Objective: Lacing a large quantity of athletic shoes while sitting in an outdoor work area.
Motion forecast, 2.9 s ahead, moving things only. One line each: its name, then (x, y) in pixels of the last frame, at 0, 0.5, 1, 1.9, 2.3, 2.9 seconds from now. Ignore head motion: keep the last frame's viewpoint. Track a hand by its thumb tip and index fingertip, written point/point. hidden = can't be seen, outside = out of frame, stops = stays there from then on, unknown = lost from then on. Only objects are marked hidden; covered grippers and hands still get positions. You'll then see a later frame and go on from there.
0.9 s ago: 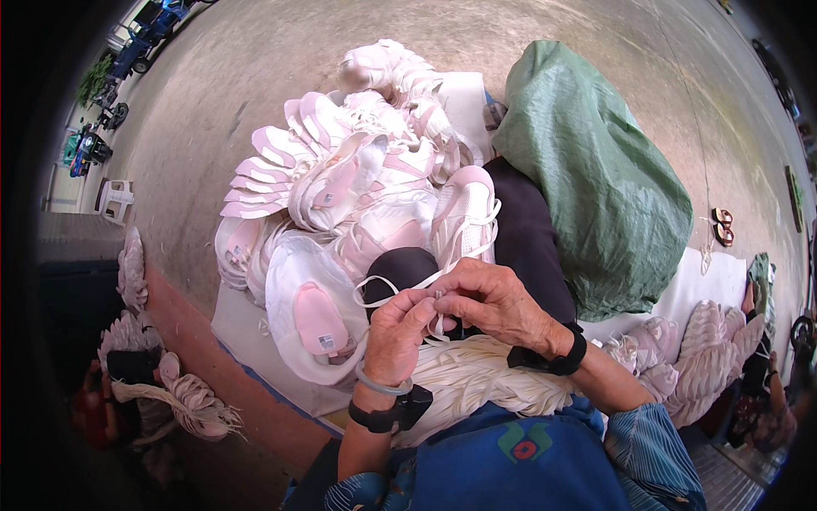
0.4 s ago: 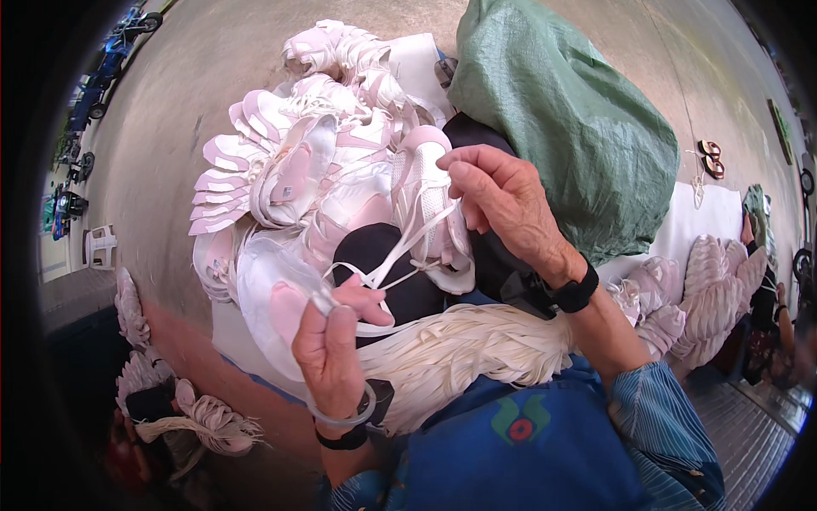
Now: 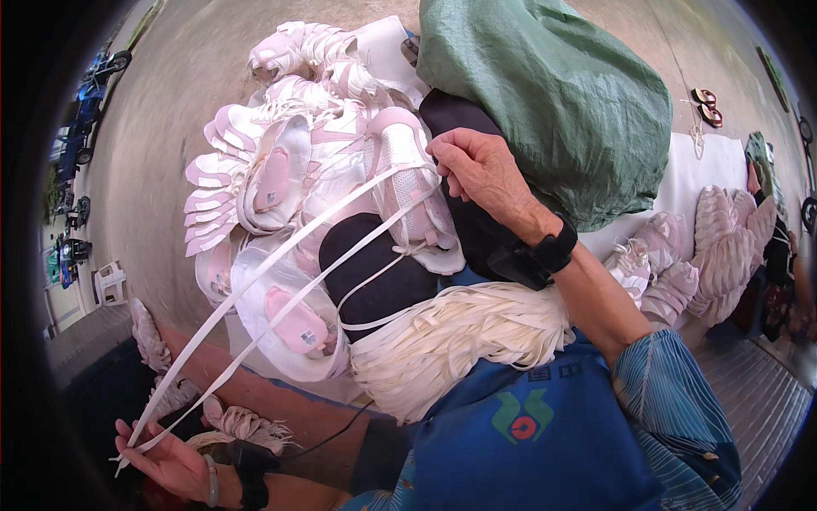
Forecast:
white shoelace: (313, 230) (282, 268) (326, 305) (366, 246) (497, 152) (422, 159)
left hand: (129, 454)/(119, 433) (147, 467)/(137, 453) (179, 493)/(167, 469) (329, 297)/(346, 282) (154, 401)/(158, 379) (375, 212)/(379, 215)
right hand: (437, 148)/(432, 161) (419, 217)/(423, 190) (392, 213)/(388, 201) (565, 117)/(514, 125) (765, 105)/(760, 83) (437, 191)/(437, 186)

